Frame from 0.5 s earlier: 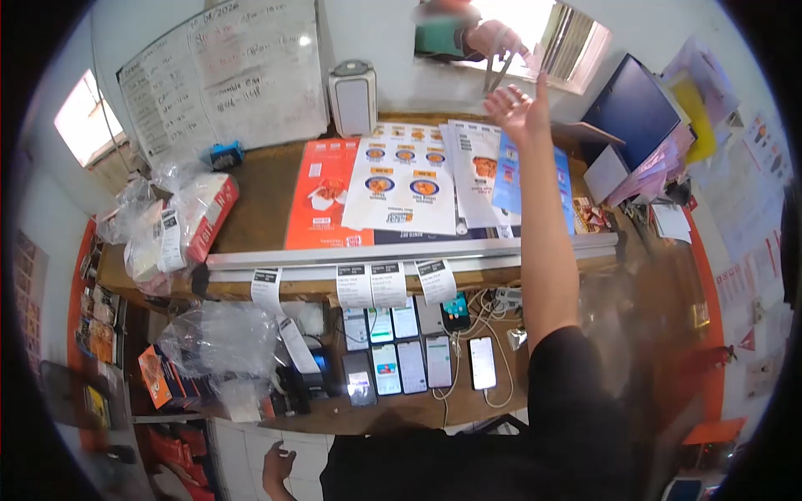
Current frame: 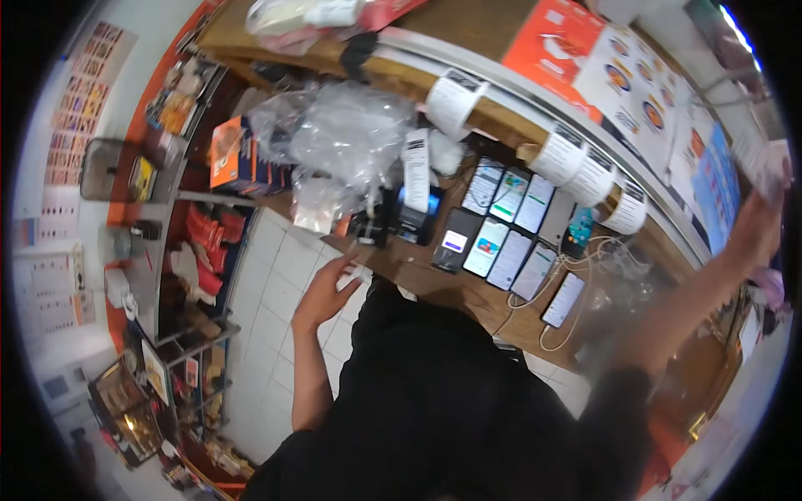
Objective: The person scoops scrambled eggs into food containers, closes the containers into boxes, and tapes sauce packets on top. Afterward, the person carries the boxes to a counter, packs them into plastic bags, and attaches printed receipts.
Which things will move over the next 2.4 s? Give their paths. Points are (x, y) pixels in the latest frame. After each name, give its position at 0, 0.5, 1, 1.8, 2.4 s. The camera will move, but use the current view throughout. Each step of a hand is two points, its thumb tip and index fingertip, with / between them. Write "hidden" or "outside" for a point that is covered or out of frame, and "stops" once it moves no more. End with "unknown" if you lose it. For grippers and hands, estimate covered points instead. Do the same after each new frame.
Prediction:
white printed receipt: (771, 167) (376, 306) (340, 284) (353, 263) (345, 275)
strip of clear tape: hidden hidden hidden (369, 223) (359, 288)
left hand: (361, 278)/(356, 250) (365, 275)/(372, 247) (326, 271)/(330, 254) (355, 256)/(359, 252) (363, 257)/(369, 256)
right hand: (738, 135)/(735, 132) (377, 304)/(396, 297) (361, 282)/(369, 278) (366, 232)/(375, 232) (361, 287)/(367, 291)

